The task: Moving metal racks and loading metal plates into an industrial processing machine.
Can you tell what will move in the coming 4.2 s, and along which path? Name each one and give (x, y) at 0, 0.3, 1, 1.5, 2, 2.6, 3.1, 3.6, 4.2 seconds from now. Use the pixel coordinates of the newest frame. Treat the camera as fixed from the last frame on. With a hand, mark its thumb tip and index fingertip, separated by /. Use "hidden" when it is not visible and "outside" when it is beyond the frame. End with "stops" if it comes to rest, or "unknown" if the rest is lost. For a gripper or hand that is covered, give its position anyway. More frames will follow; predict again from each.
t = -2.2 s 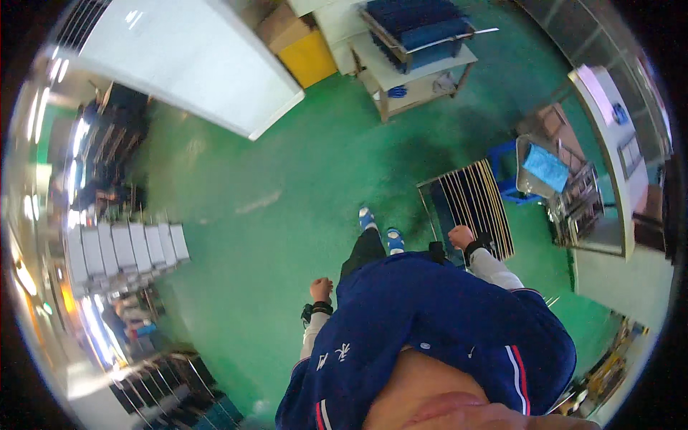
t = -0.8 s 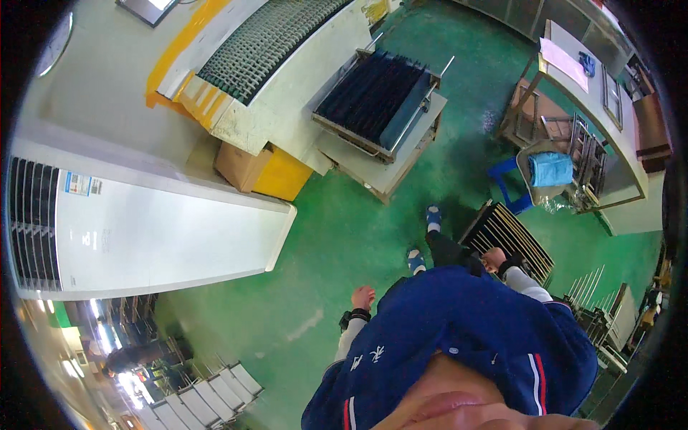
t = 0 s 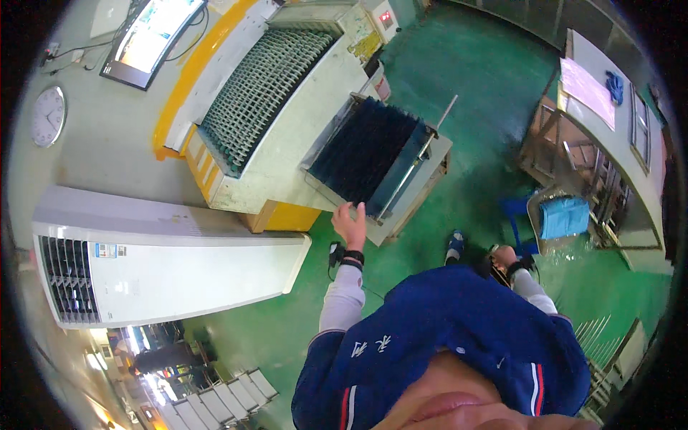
left hand: (360, 206)/(349, 207) (385, 183)/(366, 175) (385, 166)/(364, 157) (385, 165)/(364, 158) (384, 164)/(364, 158) (389, 147)/(379, 149) (408, 172)/(395, 170) (415, 195)/(405, 194) (439, 267)/(439, 271)
right hand: (492, 261)/(494, 260) (511, 263)/(515, 265) (436, 153)/(435, 141) (378, 143)/(366, 130) (380, 144)/(368, 132) (379, 154)/(364, 148) (395, 178)/(395, 188) (410, 200)/(405, 207) (394, 182)/(371, 181)

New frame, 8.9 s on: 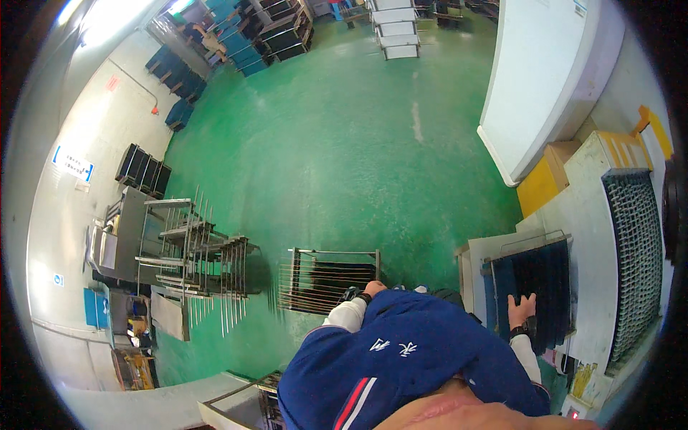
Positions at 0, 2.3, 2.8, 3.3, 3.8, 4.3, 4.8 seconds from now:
left hand: (388, 288)/(384, 288) (393, 288)/(389, 289) (393, 287)/(390, 287) (390, 191)/(391, 193) outside (474, 408)/(484, 398) (374, 422)/(392, 417)

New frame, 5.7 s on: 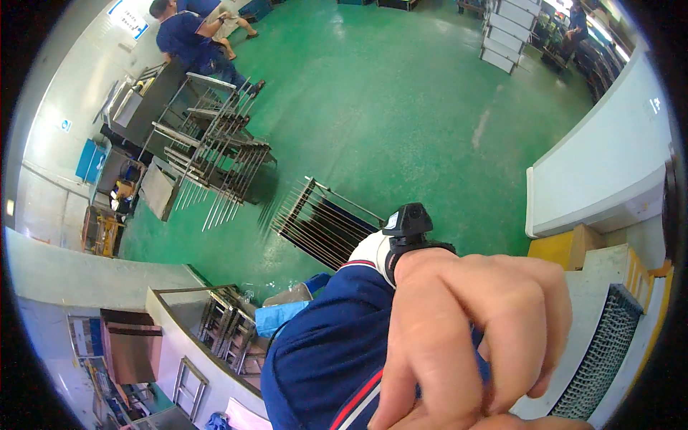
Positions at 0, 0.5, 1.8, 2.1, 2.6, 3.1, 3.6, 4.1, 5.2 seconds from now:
left hand: (442, 411)/(441, 403) (430, 407)/(482, 419) (466, 366)/(429, 426) (489, 368)/(485, 416) (437, 406)/(499, 374) outside/(476, 406) (420, 401)/(465, 385) (459, 240)/(458, 236) (402, 265)/(393, 263)

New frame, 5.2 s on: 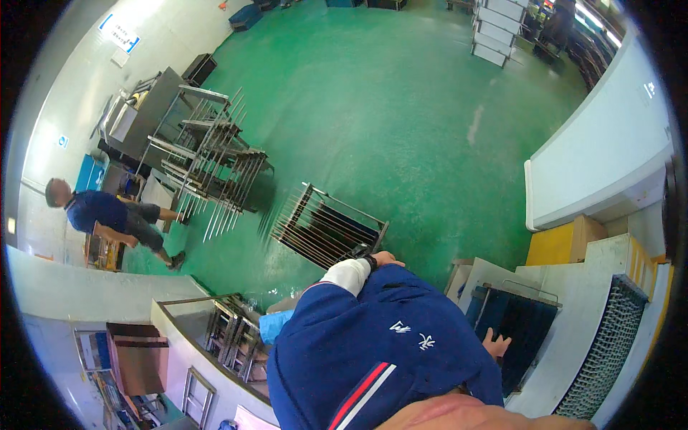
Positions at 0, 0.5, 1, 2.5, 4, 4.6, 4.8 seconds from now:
left hand: (402, 267)/(393, 265) (416, 281)/(409, 277) (442, 331)/(451, 332) (420, 348)/(420, 346) (420, 282)/(412, 278) stops

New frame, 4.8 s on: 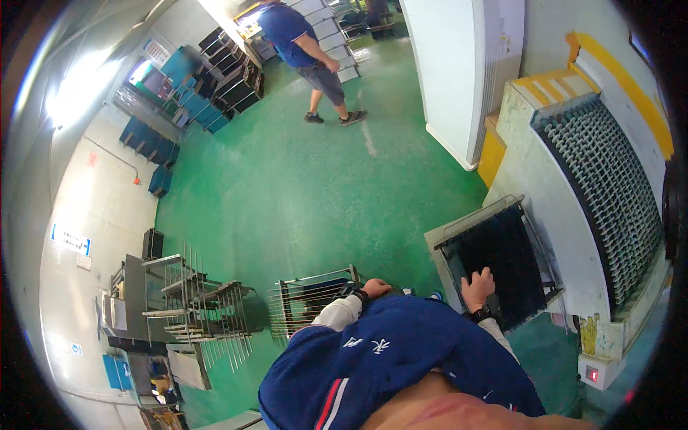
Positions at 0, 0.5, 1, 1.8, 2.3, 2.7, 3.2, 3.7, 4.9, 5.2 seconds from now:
left hand: (391, 287)/(386, 288) (393, 286)/(387, 287) (388, 274)/(384, 274) (394, 281)/(388, 283) (399, 278)/(393, 280) (401, 276)/(395, 278) (401, 276)/(396, 278) (400, 276)/(395, 279) (388, 275)/(383, 274) (388, 278)/(383, 279)

